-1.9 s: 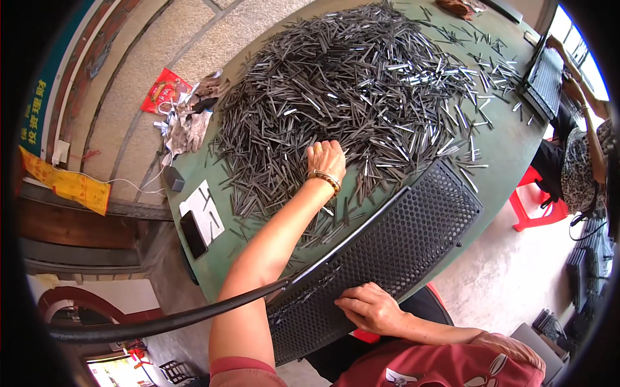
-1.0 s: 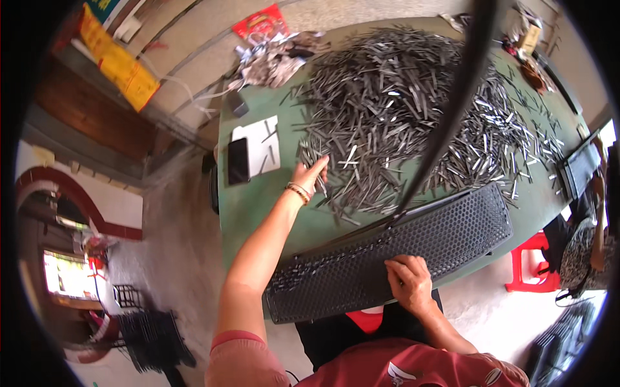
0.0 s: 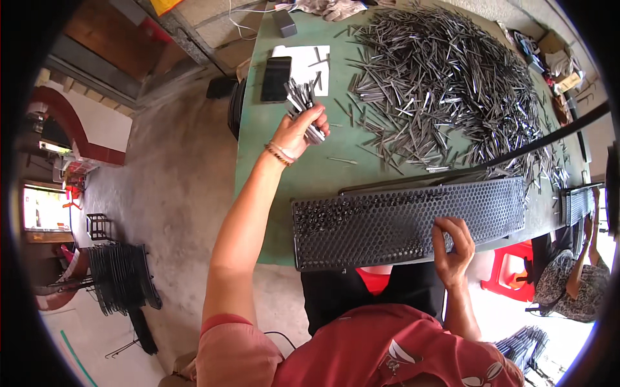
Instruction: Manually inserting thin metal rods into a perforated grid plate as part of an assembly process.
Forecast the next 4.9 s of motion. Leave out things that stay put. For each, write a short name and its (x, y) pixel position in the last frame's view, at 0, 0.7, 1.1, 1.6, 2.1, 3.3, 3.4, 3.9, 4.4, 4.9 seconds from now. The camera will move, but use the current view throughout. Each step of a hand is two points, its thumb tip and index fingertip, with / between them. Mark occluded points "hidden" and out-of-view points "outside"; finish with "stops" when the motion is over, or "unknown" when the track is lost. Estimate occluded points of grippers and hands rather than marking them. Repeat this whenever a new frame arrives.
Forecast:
bundle of thin metal rods: (304, 108) (265, 168) (266, 178) (272, 224) (275, 253) (337, 275) (337, 275) (335, 277) (328, 276) (331, 273)
thin metal rod: hidden hidden hidden hidden hidden hidden hidden hidden (342, 260) (352, 270)
left hand: (318, 108)/(322, 112) (284, 172)/(287, 167) (278, 172)/(279, 175) (282, 219)/(279, 217) (285, 248)/(293, 249) (351, 277)/(359, 272) (350, 277)/(358, 272) (348, 278)/(356, 273) (344, 278)/(347, 278) (346, 274)/(349, 274)
right hand: (436, 229)/(437, 221) (311, 117)/(307, 107) (369, 208)/(369, 191) (363, 212)/(360, 201) (344, 237)/(342, 223) (355, 214)/(356, 202) (355, 216)/(356, 203) (353, 222)/(352, 211) (347, 266)/(345, 254) (354, 262)/(349, 250)

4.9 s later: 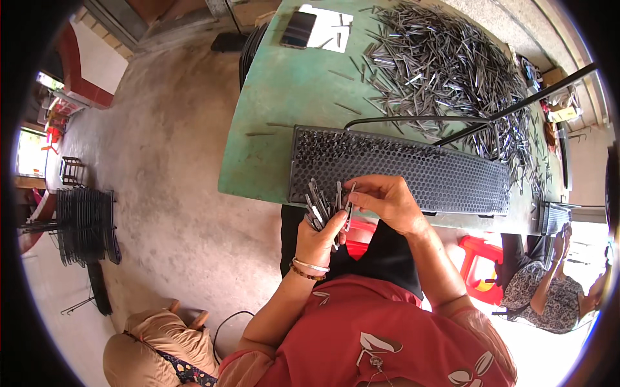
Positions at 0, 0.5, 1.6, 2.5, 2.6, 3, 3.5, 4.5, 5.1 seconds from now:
thin metal rod: (350, 206) (355, 146) (349, 154) hidden hidden hidden hidden hidden hidden
thin metal rod: hidden (342, 199) (342, 200) (338, 200) (338, 199) (343, 198) (330, 146) (324, 151) hidden
right hand: (354, 196)/(349, 185) (363, 154)/(360, 140) (358, 160)/(355, 146) (350, 171)/(350, 156) (344, 188)/(343, 177) (347, 182)/(346, 178) (334, 150)/(337, 140) (329, 158)/(329, 145) (329, 163)/(329, 152)

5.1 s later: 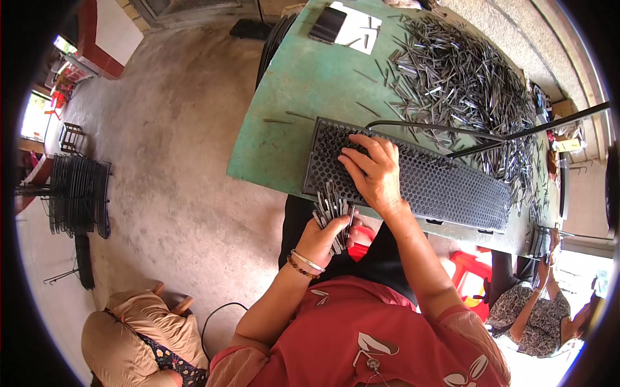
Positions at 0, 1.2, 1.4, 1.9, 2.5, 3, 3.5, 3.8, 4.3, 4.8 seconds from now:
bundle of thin metal rods: (332, 213) (336, 215) (335, 212) (330, 207) (333, 212) (334, 212) (333, 213) (332, 210) (325, 211) (314, 209)
thin metal rod: hidden hidden (353, 210) (356, 209) (363, 154) (359, 151) (356, 148) hidden hidden hidden
thin metal rod: hidden hidden hidden hidden hidden hidden hidden hidden (339, 198) (336, 157)
left hand: (346, 216)/(354, 213) (348, 221)/(353, 220) (345, 216)/(352, 215) (344, 209)/(351, 206) (345, 216)/(352, 214) (347, 215)/(353, 213) (347, 217)/(353, 215) (344, 215)/(351, 213) (338, 213)/(343, 219) (320, 206)/(330, 211)
right hand: (348, 159)/(350, 147) (356, 155)/(358, 143) (355, 161)/(357, 150) (361, 193)/(359, 193) (368, 151)/(367, 142) (363, 158)/(362, 147) (365, 161)/(361, 150) (368, 166)/(366, 155) (342, 185)/(340, 185) (345, 140)/(346, 141)

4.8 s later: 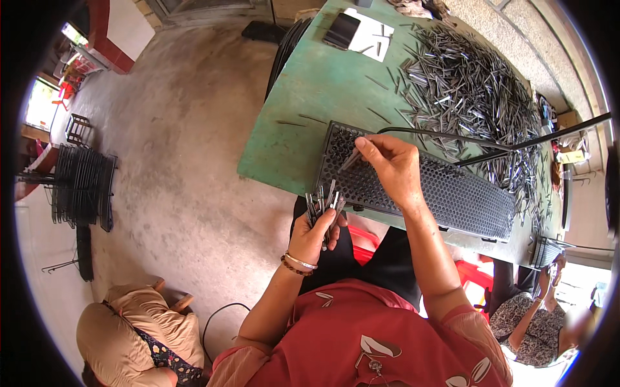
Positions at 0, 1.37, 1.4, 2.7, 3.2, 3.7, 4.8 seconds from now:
thin metal rod: (349, 161) (328, 150) (326, 150) hidden hidden hidden hidden
thin metal rod: hidden hidden hidden (344, 206) (347, 144) (335, 155) hidden
right hand: (359, 145)/(359, 146) (332, 154)/(339, 150) (331, 154)/(338, 150) (343, 189)/(342, 183) (353, 152)/(355, 137) (344, 163)/(344, 149) (360, 155)/(364, 145)

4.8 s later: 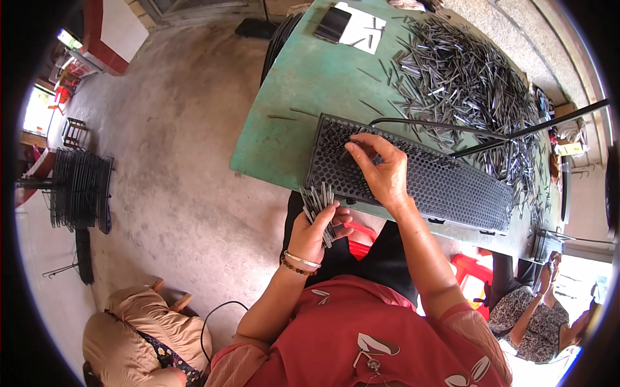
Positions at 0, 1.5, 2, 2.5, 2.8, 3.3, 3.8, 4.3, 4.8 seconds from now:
thin metal rod: hidden (336, 199) (327, 140) (327, 141) (327, 140) (324, 146) (320, 148) (322, 148) hidden
right hand: (351, 148)/(355, 138) (340, 183)/(338, 180) (332, 144)/(333, 137) (332, 146)/(334, 139) (332, 145)/(334, 139) (330, 152)/(332, 143) (329, 159)/(325, 146) (334, 158)/(328, 147) (333, 156)/(323, 145)

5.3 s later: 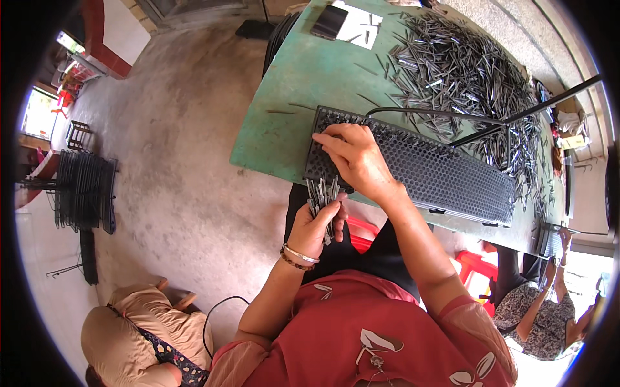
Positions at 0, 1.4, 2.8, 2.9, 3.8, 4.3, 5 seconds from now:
bundle of thin metal rods: (324, 203) (330, 200) (360, 193) (366, 196) (368, 207) (368, 209) (370, 203)
thin metal rod: hidden hidden (403, 161) (403, 144) (385, 133) (384, 138) hidden
left hand: (335, 202)/(345, 198) (341, 198)/(349, 199) (374, 192)/(382, 192) (380, 196)/(387, 197) (379, 207)/(387, 210) (380, 209)/(388, 212) (384, 200)/(392, 203)
right hand: (332, 150)/(322, 138) (349, 136)/(350, 127) (416, 154)/(412, 148) (414, 142)/(413, 135) (389, 142)/(390, 131) (389, 144)/(390, 135) (387, 184)/(384, 186)

